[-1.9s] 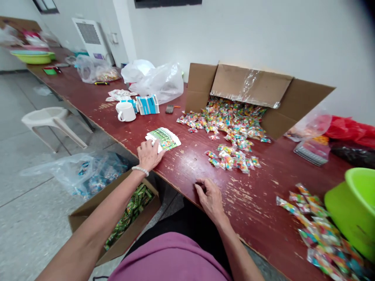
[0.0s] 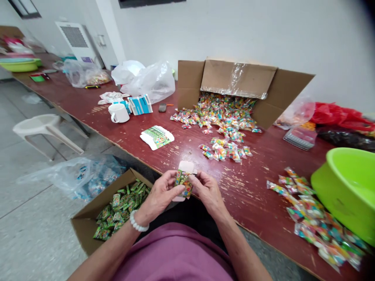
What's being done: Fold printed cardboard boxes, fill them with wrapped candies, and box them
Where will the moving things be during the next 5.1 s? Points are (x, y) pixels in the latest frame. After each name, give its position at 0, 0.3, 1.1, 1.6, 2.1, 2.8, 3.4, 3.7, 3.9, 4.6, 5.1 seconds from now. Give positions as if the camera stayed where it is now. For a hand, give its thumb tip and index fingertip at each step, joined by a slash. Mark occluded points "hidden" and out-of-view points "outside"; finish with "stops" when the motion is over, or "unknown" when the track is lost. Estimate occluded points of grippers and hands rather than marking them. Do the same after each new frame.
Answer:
green printed candy carton: (184, 182) (182, 186) (161, 202) (162, 203) (163, 218) (159, 193) (169, 202) (167, 206) (166, 203) (166, 217) (166, 217)
colorful wrapped candy: (207, 155) (207, 155) (207, 155) (207, 155) (206, 155) (186, 174) (180, 189) hidden hidden hidden hidden
left hand: (187, 187)/(185, 176) (185, 188)/(180, 172) (169, 177)/(180, 183) (171, 177)/(186, 180) (171, 201)/(173, 198) (166, 200)/(170, 191) (176, 208)/(183, 192) (177, 196)/(185, 189) (170, 181)/(183, 191) (178, 189)/(187, 200) (177, 188)/(187, 199)
right hand: (188, 176)/(186, 174) (189, 177)/(189, 174) (177, 186)/(177, 190) (175, 192)/(173, 192) (204, 160)/(203, 155) (189, 169)/(187, 170) (184, 183)/(183, 184) (182, 184)/(178, 184) (184, 183)/(184, 174) (181, 198)/(185, 198) (180, 200)/(180, 200)

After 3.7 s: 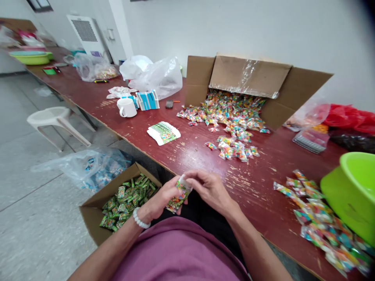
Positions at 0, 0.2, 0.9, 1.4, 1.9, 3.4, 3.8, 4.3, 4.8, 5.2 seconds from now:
green printed candy carton: (178, 197) (177, 195) (182, 205) (181, 206) (180, 204) hidden hidden hidden hidden hidden
green printed candy carton: (165, 132) (165, 132) (165, 132) (165, 132) (165, 132) (165, 133) (165, 130) (187, 182) (191, 187) (186, 183)
left hand: (184, 190)/(192, 184) (178, 175)/(190, 186) (186, 183)/(194, 194) (184, 182)/(193, 194) (182, 186)/(186, 191) (170, 139)/(165, 137) (169, 138)/(164, 136) (186, 199)/(202, 196) (199, 200)/(203, 198) (199, 188)/(197, 188)
right hand: (189, 178)/(185, 179) (191, 178)/(191, 169) (188, 192)/(192, 193) (186, 194)/(187, 194) (176, 215)/(181, 190) (190, 177)/(188, 173) (191, 175)/(189, 172) (194, 169)/(191, 163) (196, 174)/(190, 162) (193, 178)/(188, 175)

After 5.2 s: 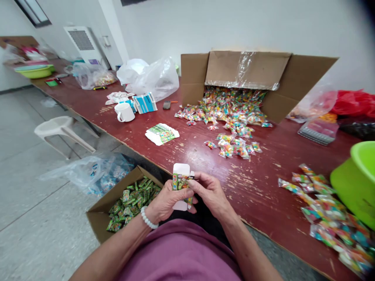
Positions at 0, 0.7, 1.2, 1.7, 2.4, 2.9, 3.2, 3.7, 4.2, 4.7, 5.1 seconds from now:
green printed candy carton: (182, 187) (189, 189) (183, 193) (180, 196) (175, 201) (176, 201) (172, 180) (181, 189) (172, 184) stops
colorful wrapped candy: (210, 144) (210, 144) (210, 144) (210, 144) (210, 144) (210, 144) (210, 144) (208, 143) (206, 147) (202, 162) (203, 164)
left hand: (196, 191)/(195, 190) (189, 184)/(187, 176) (185, 177)/(190, 174) (184, 174)/(198, 179) (184, 178)/(197, 190) (182, 177)/(190, 177) (180, 171)/(177, 164) (180, 188)/(180, 179) (170, 192)/(175, 180) (173, 193)/(177, 183) (176, 190)/(177, 182)
right hand: (189, 181)/(185, 178) (196, 173)/(194, 177) (192, 178)/(190, 179) (187, 180)/(188, 181) (186, 186)/(189, 188) (181, 189)/(183, 187) (179, 184)/(185, 168) (211, 149)/(205, 144) (209, 147)/(207, 149) (207, 161)/(209, 165) (209, 164)/(210, 169)

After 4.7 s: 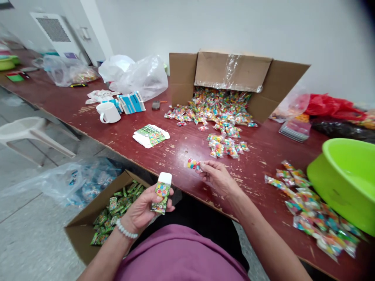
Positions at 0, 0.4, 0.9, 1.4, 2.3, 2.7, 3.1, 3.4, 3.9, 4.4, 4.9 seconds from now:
green printed candy carton: (161, 194) (162, 192) (162, 190) (159, 192) (179, 180) (182, 192) (184, 199) (183, 200) (185, 197) (187, 202) (183, 206)
colorful wrapped candy: (193, 165) (195, 167) (298, 179) hidden hidden hidden hidden hidden hidden hidden hidden
colorful wrapped candy: hidden hidden hidden (229, 149) (197, 180) (198, 179) hidden hidden hidden hidden hidden
left hand: (164, 200)/(169, 188) (167, 196)/(168, 187) (169, 193)/(168, 184) (168, 194)/(165, 185) (192, 178)/(184, 172) (194, 200)/(191, 190) (188, 187)/(195, 191) (183, 182)/(189, 186) (188, 182)/(189, 182) (189, 180)/(194, 189) (183, 181)/(196, 184)
right hand: (199, 164)/(201, 168) (201, 167)/(202, 172) (289, 177)/(289, 174) (226, 148)/(229, 149) (200, 183)/(197, 181) (203, 176)/(199, 176) (201, 177)/(200, 174) (191, 187)/(189, 182) (193, 187)/(190, 180) (192, 186)/(191, 186) (186, 193)/(188, 193)

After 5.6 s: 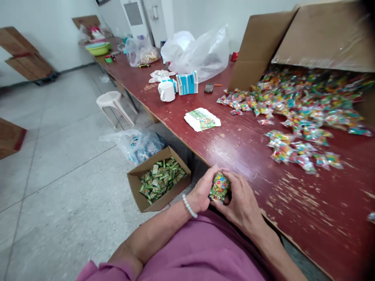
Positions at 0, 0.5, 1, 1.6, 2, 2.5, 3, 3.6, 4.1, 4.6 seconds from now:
green printed candy carton: (219, 187) (200, 173) hidden hidden hidden hidden hidden hidden hidden hidden
green printed candy carton: (203, 119) (203, 119) (202, 118) (205, 124) (224, 149) (230, 162) (231, 167) (229, 176) (231, 174) (234, 177)
left hand: (221, 167)/(230, 172) (205, 164)/(205, 159) (204, 125)/(200, 116) (207, 123)/(201, 125) (221, 149)/(213, 151) (235, 158)/(228, 160) (239, 155)/(240, 166) (248, 185)/(248, 184) (249, 203)/(241, 196) (254, 193)/(242, 198)
right hand: (216, 198)/(222, 175) (197, 185)/(200, 161) (224, 165)/(222, 157) (225, 163)/(224, 156) (242, 157)/(249, 147) (245, 157)/(246, 158) (251, 164)/(253, 166) (247, 168)/(248, 170) (247, 175)/(246, 169) (239, 177)/(245, 170)

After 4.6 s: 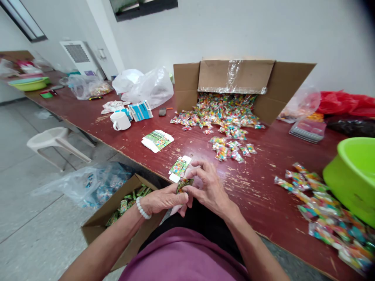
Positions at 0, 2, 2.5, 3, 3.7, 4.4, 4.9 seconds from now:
green printed candy carton: (184, 187) (187, 190) (186, 187) (187, 195) (181, 202) (182, 202) (180, 215)
left hand: (190, 197)/(191, 204) (199, 193)/(197, 199) (187, 189)/(177, 173) (189, 190)/(184, 183) (179, 179)/(192, 189) (181, 181)/(193, 185) (184, 207)/(182, 203)
right hand: (186, 187)/(187, 179) (194, 184)/(197, 175) (194, 180)/(195, 169) (191, 180)/(191, 176) (189, 184)/(190, 189) (187, 189)/(184, 194) (236, 155)/(237, 154)

